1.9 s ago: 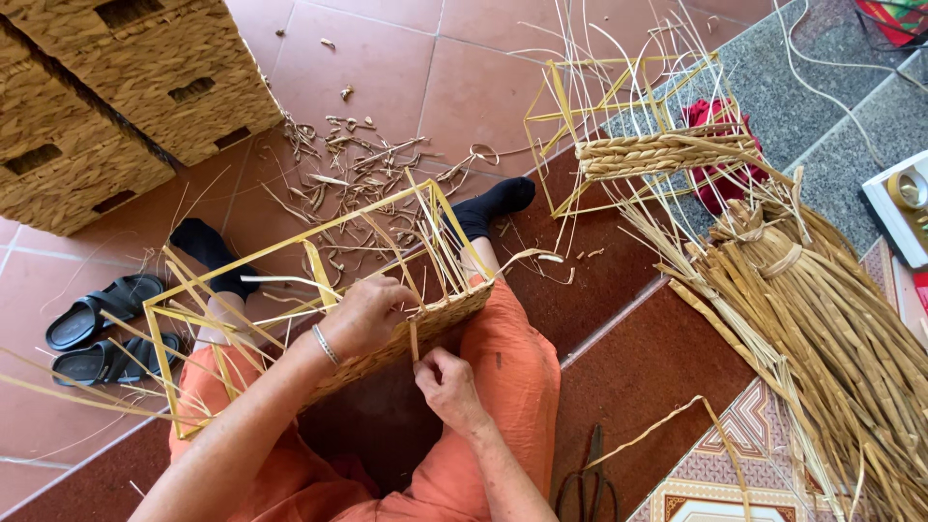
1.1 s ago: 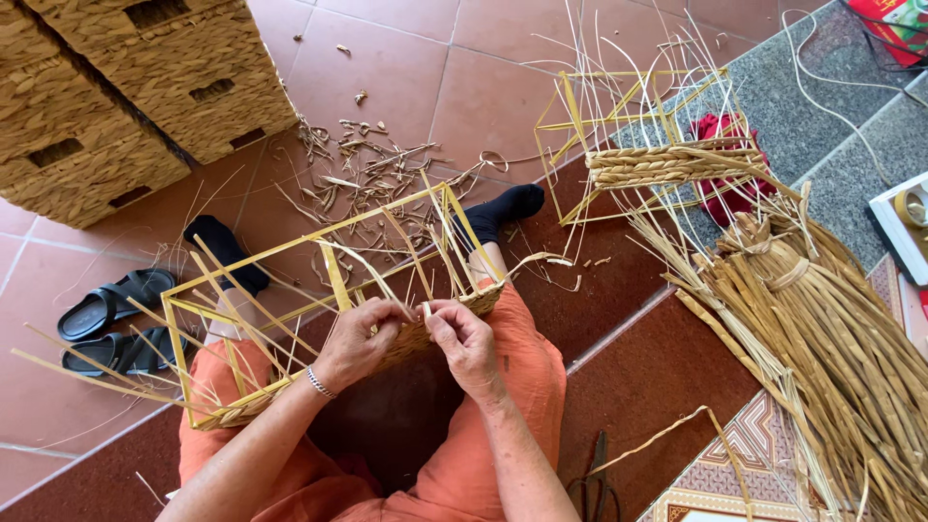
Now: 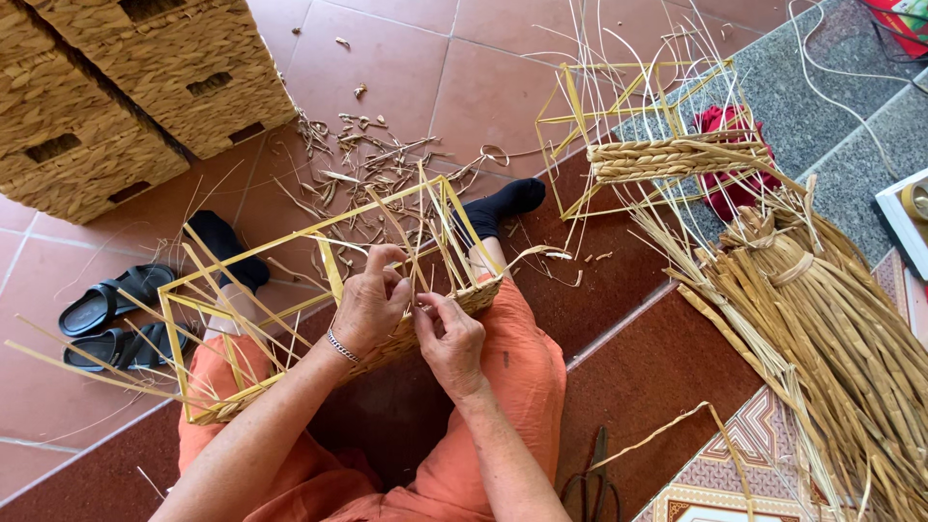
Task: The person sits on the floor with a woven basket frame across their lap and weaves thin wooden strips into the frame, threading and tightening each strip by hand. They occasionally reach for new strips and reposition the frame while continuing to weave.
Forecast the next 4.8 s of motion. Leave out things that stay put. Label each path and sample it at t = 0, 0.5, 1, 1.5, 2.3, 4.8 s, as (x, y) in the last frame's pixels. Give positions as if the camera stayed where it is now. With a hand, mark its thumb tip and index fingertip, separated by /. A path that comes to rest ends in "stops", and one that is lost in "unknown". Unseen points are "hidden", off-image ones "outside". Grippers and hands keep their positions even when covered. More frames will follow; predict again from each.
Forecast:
partly woven rectangular basket frame: (328, 302) (329, 302) (329, 303) (329, 304) (329, 301) (425, 256)
left hand: (404, 280)/(397, 253) (395, 297)/(396, 285) (408, 303)/(417, 295) (410, 308)/(412, 297) (410, 323)/(415, 303) (369, 298)/(403, 285)
right hand: (417, 308)/(422, 296) (423, 325)/(428, 325) (414, 323)/(423, 332) (414, 323)/(427, 325) (413, 342)/(418, 349) (390, 313)/(405, 306)

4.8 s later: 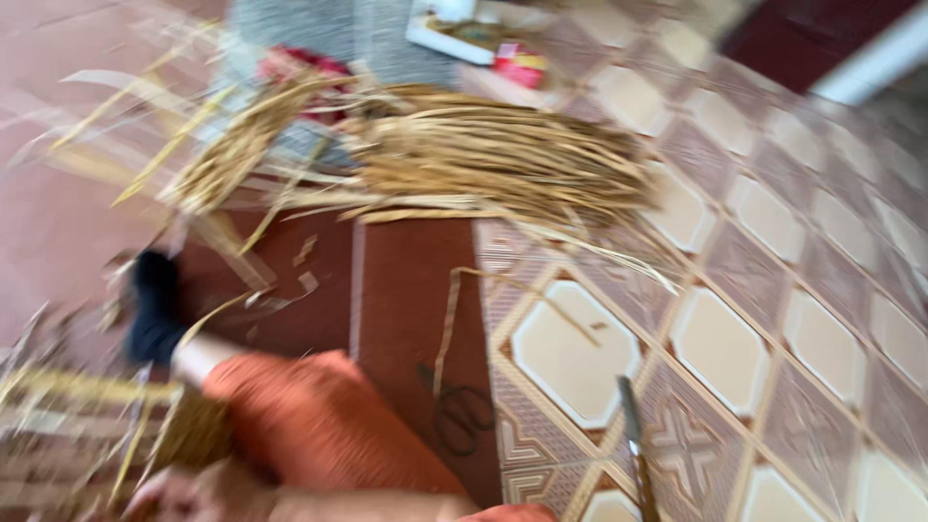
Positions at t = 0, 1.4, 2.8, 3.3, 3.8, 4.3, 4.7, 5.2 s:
partly woven rectangular basket frame: (123, 432) outside outside outside outside outside outside outside
left hand: outside/(137, 475) (172, 492)/(165, 485) (207, 470)/(192, 470) (192, 503)/(173, 498) (169, 486)/(159, 481) (171, 514)/(168, 507) (170, 499)/(175, 481) (170, 498)/(172, 490)
right hand: (142, 518)/(156, 491) (199, 486)/(220, 471) (216, 477)/(226, 477) (195, 508)/(205, 500) (202, 478)/(218, 471) (189, 483)/(211, 475) (184, 487)/(204, 479) (187, 490)/(208, 471)

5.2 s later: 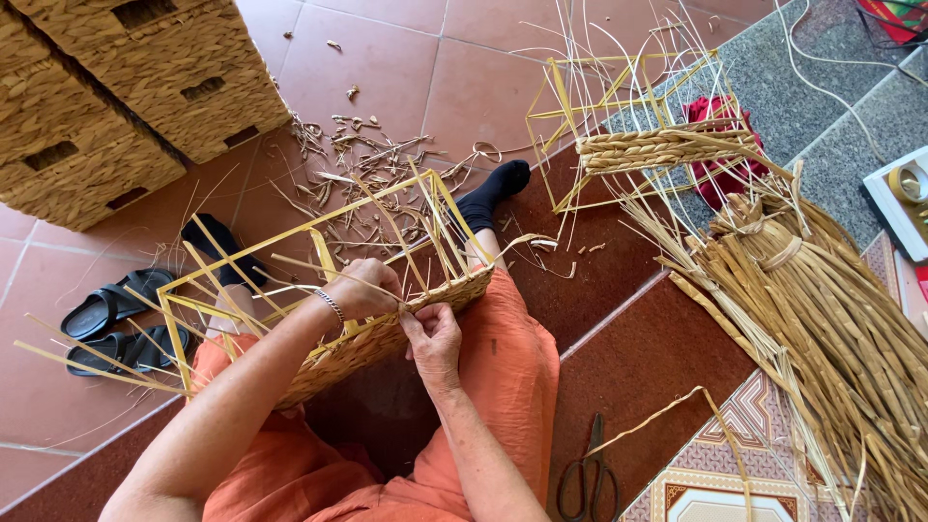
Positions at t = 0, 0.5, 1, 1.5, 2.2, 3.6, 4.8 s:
left hand: (389, 307)/(392, 303) (397, 309)/(390, 313) (394, 310)/(393, 306) (398, 307)/(392, 307) (409, 318)/(390, 311) (472, 350)/(461, 339) (466, 413)/(459, 389)
right hand: (404, 314)/(418, 317) (399, 324)/(406, 320) (398, 319)/(404, 321) (399, 322)/(405, 319) (400, 325)/(404, 325) (467, 268)/(464, 277) (466, 305)/(459, 314)

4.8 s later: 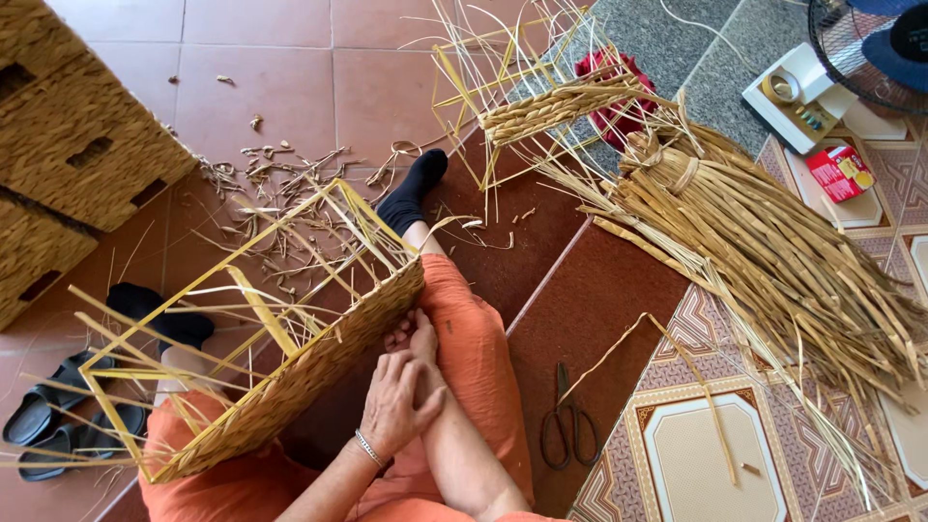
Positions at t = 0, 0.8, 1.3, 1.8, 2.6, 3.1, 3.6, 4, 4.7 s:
long dried weaving strip: (645, 315) (645, 315) (645, 315) (645, 315) (645, 315) (645, 315) (645, 315) (644, 316) (392, 374)
left hand: (440, 398)/(427, 377) (426, 411)/(410, 384) (416, 401)/(403, 379) (422, 395)/(415, 373) (440, 362)/(426, 322) (444, 355)/(444, 341) (457, 391)/(455, 346) (388, 377)/(394, 366) (379, 357)/(406, 337)
right hand: (419, 299)/(414, 309) (400, 295)/(394, 308) (396, 296)/(390, 307) (398, 287)/(394, 302) (477, 249)/(464, 259) (489, 255)/(476, 263) (494, 258)/(483, 266) (593, 309)/(623, 308) (453, 422)/(455, 420)

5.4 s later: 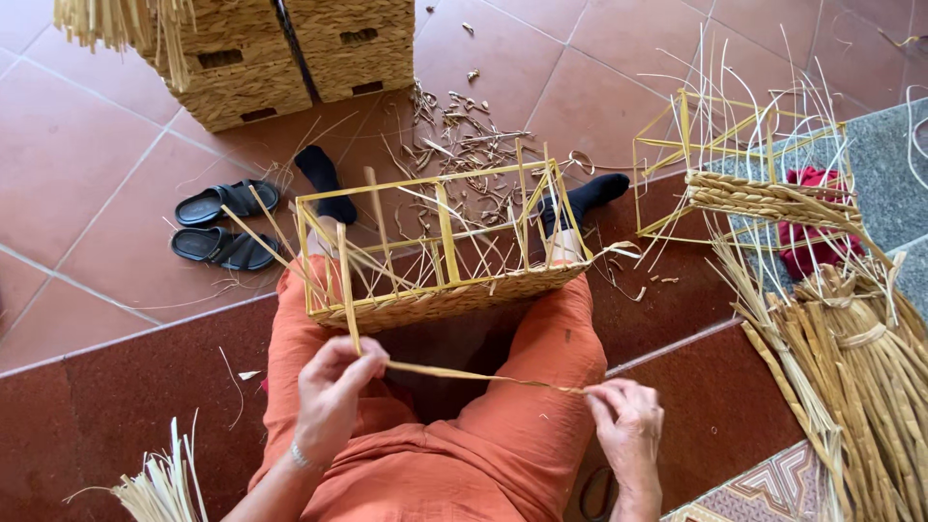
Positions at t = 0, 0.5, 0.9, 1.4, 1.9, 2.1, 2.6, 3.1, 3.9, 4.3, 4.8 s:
long dried weaving strip: (428, 370) (357, 379) (371, 363) (397, 390) (366, 393) (366, 396) (368, 397) (355, 392) (340, 416) (325, 396) (339, 376)
dark metal scissors: (597, 490) (597, 490) (597, 490) (597, 490) (602, 482) (610, 475) (566, 437) (578, 427) (626, 461) stops
left hand: (370, 357)/(370, 352) (267, 384)/(260, 368) (243, 360)/(256, 365) (496, 381)/(499, 363) (481, 355)/(484, 360) (492, 355)/(493, 362) (496, 361)/(499, 364) (501, 373)/(503, 375) (474, 377)/(467, 355) (419, 385)/(410, 375) (352, 302)/(325, 253)
right hand: (589, 397)/(592, 391) (582, 340)/(594, 334) (575, 338)/(591, 347) (544, 368)/(554, 375) (586, 495)/(615, 491) (596, 487)/(625, 481) (561, 464)/(540, 413) (573, 428)/(560, 403) (537, 392)/(536, 378) (432, 372)/(427, 368) (467, 316)/(473, 304)

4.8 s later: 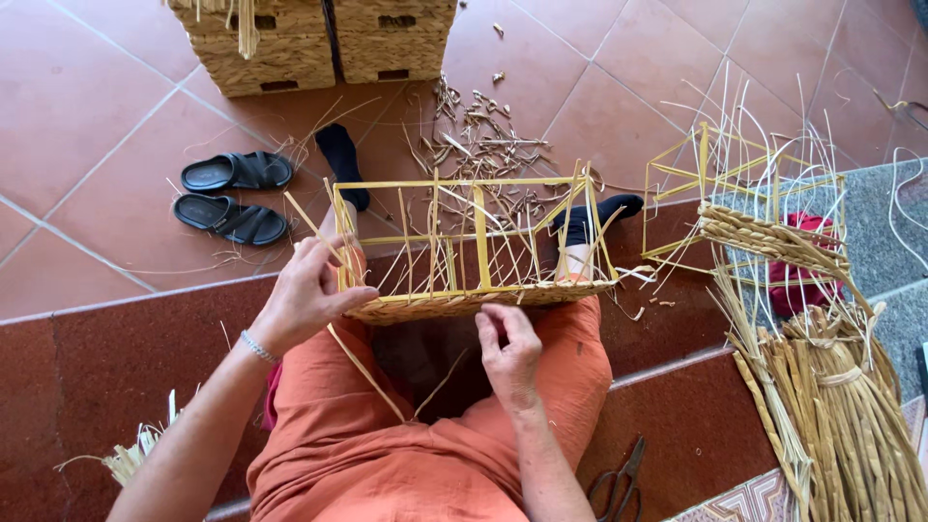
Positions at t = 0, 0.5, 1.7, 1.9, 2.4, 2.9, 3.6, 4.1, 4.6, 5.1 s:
left hand: (371, 292)/(348, 239) (449, 256)/(439, 233) (400, 321)/(405, 309) (394, 335)/(411, 313) (412, 300)/(422, 289) (426, 303)/(433, 299) (427, 292)/(421, 291) (400, 229)/(399, 220) (374, 225)/(394, 190) (416, 272)/(422, 268)
right hand: (479, 318)/(486, 307) (419, 262)/(422, 225) (432, 313)/(436, 309) (432, 315)/(437, 313) (436, 306)/(443, 315) (430, 308)/(438, 310) (463, 293)/(468, 290) (475, 306)/(483, 278) (443, 322)/(459, 305) (436, 326)/(448, 308)

